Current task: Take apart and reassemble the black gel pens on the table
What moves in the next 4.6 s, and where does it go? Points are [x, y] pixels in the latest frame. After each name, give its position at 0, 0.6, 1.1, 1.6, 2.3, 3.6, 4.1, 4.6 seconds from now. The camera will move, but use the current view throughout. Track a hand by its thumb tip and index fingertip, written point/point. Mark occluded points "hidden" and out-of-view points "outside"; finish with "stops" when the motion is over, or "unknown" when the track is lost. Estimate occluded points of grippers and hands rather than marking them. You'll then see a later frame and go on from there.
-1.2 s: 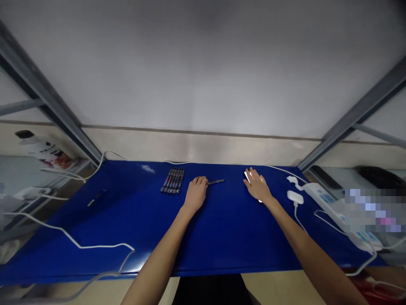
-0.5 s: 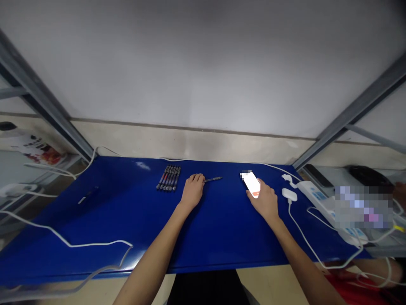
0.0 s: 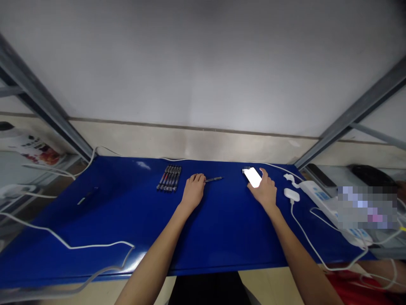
left hand: [203, 183]/[206, 181] [203, 183]/[206, 181] [203, 183]/[206, 181] [203, 183]/[207, 182] [203, 183]/[206, 181] [208, 182]/[209, 179] [210, 182]/[207, 184] [213, 184]/[212, 183]
right hand: [250, 183]/[262, 170] [250, 182]/[264, 172] [249, 181]/[265, 178] [248, 180]/[261, 179] [248, 180]/[265, 179] [215, 181]/[212, 181] [217, 184]/[213, 183] [219, 181]/[217, 180]

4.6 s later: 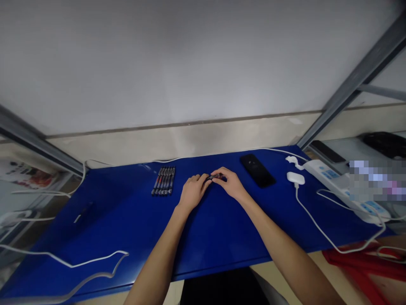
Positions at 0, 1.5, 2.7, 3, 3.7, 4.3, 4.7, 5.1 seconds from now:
black gel pen (barrel): [210, 177] [210, 178] [200, 182] stops
gel pen front grip section: [219, 177] [220, 179] [225, 171] [224, 171] [224, 170] [222, 171] stops
left hand: [208, 181]/[207, 179] [209, 181]/[209, 178] [209, 179]/[201, 187] stops
right hand: [213, 177]/[211, 176] [212, 179]/[211, 174] [225, 166]/[223, 164] [225, 166]/[224, 166] [226, 165]/[225, 164] [223, 167]/[222, 166] stops

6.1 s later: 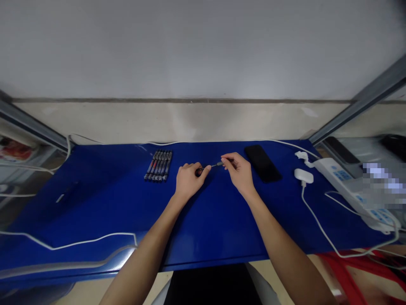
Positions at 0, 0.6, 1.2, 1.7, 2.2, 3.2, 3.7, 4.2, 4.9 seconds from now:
gel pen front grip section: [221, 164] [219, 164] [222, 163] [220, 164] [228, 163] [234, 154] stops
right hand: [223, 159]/[221, 158] [223, 160]/[220, 159] [225, 159]/[222, 158] [224, 161]/[218, 160] [230, 157]/[228, 157] [215, 165]/[216, 174] [220, 163]/[218, 164] [219, 165]/[218, 167] [214, 167]/[214, 172]

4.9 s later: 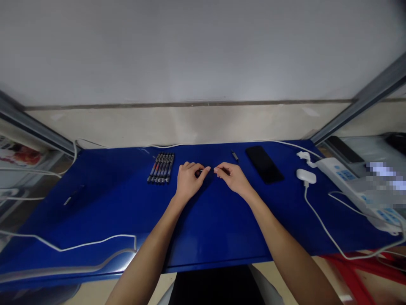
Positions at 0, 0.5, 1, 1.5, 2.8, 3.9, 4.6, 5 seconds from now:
black gel pen (barrel): [199, 173] [191, 169] [191, 169] [191, 169] [190, 169] [191, 169] [199, 171] [200, 172]
left hand: [209, 168]/[204, 173] [200, 161]/[199, 172] [200, 161]/[199, 172] [200, 161]/[199, 172] [200, 161]/[199, 172] [200, 161]/[199, 173] [205, 166]/[203, 174] [207, 167]/[203, 177]
right hand: [215, 169]/[216, 174] [223, 163]/[222, 168] [223, 163]/[222, 169] [222, 164]/[222, 169] [221, 165]/[221, 166] [222, 164]/[221, 165] [226, 163]/[227, 156] [232, 160]/[232, 161]

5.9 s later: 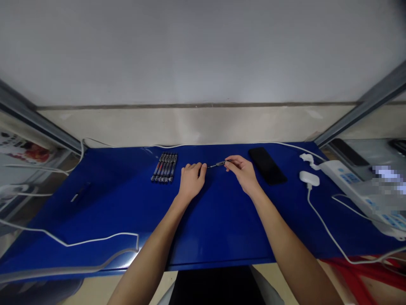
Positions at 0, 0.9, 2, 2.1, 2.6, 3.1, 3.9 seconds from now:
black gel pen (barrel): [199, 170] [212, 171] [214, 172] [215, 172] [203, 169] [219, 166] [234, 167]
gel pen front grip section: [221, 164] [221, 171] hidden hidden [202, 156] [201, 171] [223, 174]
left hand: [206, 166]/[204, 174] [213, 171]/[214, 172] [219, 176]/[218, 169] [219, 177]/[218, 170] [209, 164]/[210, 166] [213, 167]/[214, 167] [221, 171]/[225, 181]
right hand: [225, 164]/[225, 161] [217, 170]/[218, 175] [218, 167]/[229, 178] [219, 166]/[230, 178] [211, 175]/[210, 168] [234, 156]/[230, 158] [256, 151]/[243, 168]

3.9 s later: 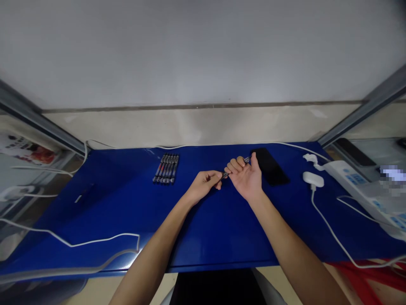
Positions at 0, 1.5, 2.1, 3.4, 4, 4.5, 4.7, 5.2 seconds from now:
left hand: [222, 172]/[226, 182] [207, 162]/[228, 178] stops
right hand: [258, 152]/[245, 169] [249, 157]/[248, 168] stops

